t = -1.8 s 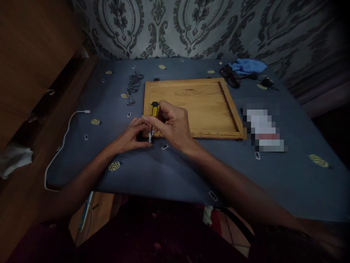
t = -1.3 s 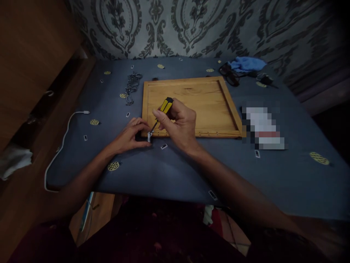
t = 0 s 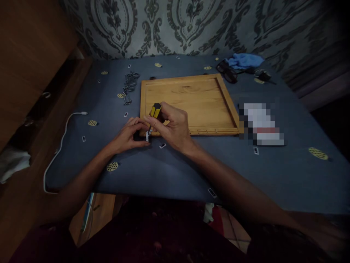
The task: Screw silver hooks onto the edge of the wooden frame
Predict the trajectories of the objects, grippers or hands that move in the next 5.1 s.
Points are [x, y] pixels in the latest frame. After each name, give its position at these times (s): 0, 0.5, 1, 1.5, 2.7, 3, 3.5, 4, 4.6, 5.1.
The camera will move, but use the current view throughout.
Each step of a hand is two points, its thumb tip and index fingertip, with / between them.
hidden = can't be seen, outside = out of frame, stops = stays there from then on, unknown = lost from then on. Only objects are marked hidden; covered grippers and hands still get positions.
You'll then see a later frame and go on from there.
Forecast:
yellow and black screwdriver: [154, 115] [151, 114] [153, 115] [156, 113] [153, 113] [149, 113] [147, 113] [137, 108] [141, 112] [143, 111]
left hand: [152, 143]/[149, 131] [151, 144]/[149, 132] [151, 144]/[150, 130] [151, 144]/[150, 131] [163, 117]/[162, 109] [156, 114]/[156, 107] [152, 116]/[153, 108] [139, 103]/[141, 93] [145, 108]/[147, 98] [146, 109]/[147, 98]
right hand: [141, 117]/[160, 123] [143, 118]/[160, 124] [141, 118]/[159, 125] [146, 114]/[164, 122] [148, 117]/[156, 126] [153, 138]/[153, 135] [154, 142]/[149, 138] stops

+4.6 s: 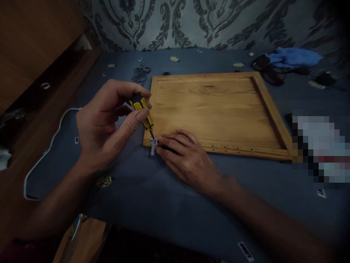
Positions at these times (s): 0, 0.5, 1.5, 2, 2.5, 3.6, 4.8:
yellow and black screwdriver: [144, 117] [147, 116] [148, 117] [147, 118] [147, 118] [147, 115] [154, 120]

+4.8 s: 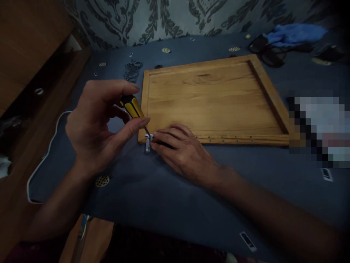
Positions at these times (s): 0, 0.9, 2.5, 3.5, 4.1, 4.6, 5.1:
yellow and black screwdriver: [136, 113] [131, 107] [138, 113] [129, 107] [133, 111] stops
left hand: [152, 134]/[145, 82] [135, 111]/[130, 62] [146, 121]/[147, 81] [134, 118]/[122, 65] [133, 103]/[134, 70] [141, 119]/[135, 76] [146, 126]/[138, 72]

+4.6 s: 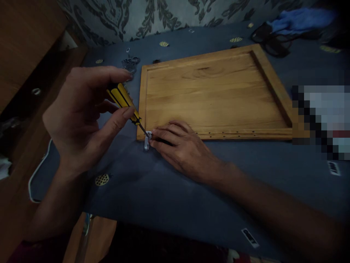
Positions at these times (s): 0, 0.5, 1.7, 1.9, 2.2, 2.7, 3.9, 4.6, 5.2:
yellow and black screwdriver: [127, 107] [127, 108] [121, 106] [123, 105] [124, 103] [143, 106] [162, 111] stops
left hand: [137, 115]/[126, 69] [142, 122]/[128, 63] [108, 113]/[91, 81] [117, 110]/[101, 69] [131, 111]/[119, 68] [142, 105]/[133, 103] [138, 107]/[139, 106] [123, 100]/[124, 102] [102, 99]/[104, 97]

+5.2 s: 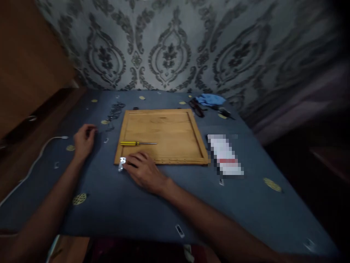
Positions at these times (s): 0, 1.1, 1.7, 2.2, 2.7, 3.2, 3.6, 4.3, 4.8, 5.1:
silver metal hook: [108, 128] [108, 128] [106, 125] [108, 125] [106, 126] [105, 128] [108, 131] [117, 139] [124, 152] [128, 153]
right hand: [126, 170]/[123, 168] [128, 167]/[122, 166] [129, 166]/[122, 165] [128, 167]/[122, 165] [128, 167]/[122, 165] [127, 167]/[121, 165] [128, 167]/[121, 164] [135, 158]/[129, 145] [134, 157]/[129, 154] [132, 158]/[132, 160]

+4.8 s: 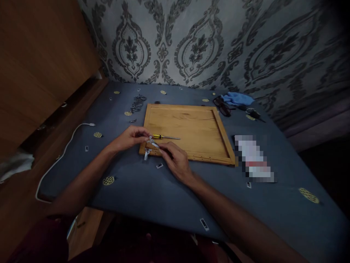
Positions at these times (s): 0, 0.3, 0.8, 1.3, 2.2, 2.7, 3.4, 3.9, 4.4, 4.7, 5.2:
silver metal hook: [153, 143] [157, 144] [159, 141] [159, 149] [158, 150] [158, 150] [160, 149] [160, 150] stops
left hand: [151, 141]/[152, 138] [150, 134]/[151, 135] [150, 135]/[150, 136] [152, 140]/[154, 140] [158, 165]/[157, 151] [158, 164]/[157, 151] [157, 161]/[159, 150] [157, 162]/[158, 151] [157, 161]/[160, 150] [157, 161]/[159, 150] [155, 162]/[156, 145]
right hand: [160, 149]/[155, 146] [159, 150]/[157, 152] [159, 148]/[159, 152] [156, 156]/[157, 161] [155, 159]/[154, 165] [155, 159]/[154, 166] [164, 155]/[160, 152] [162, 159]/[157, 155] stops

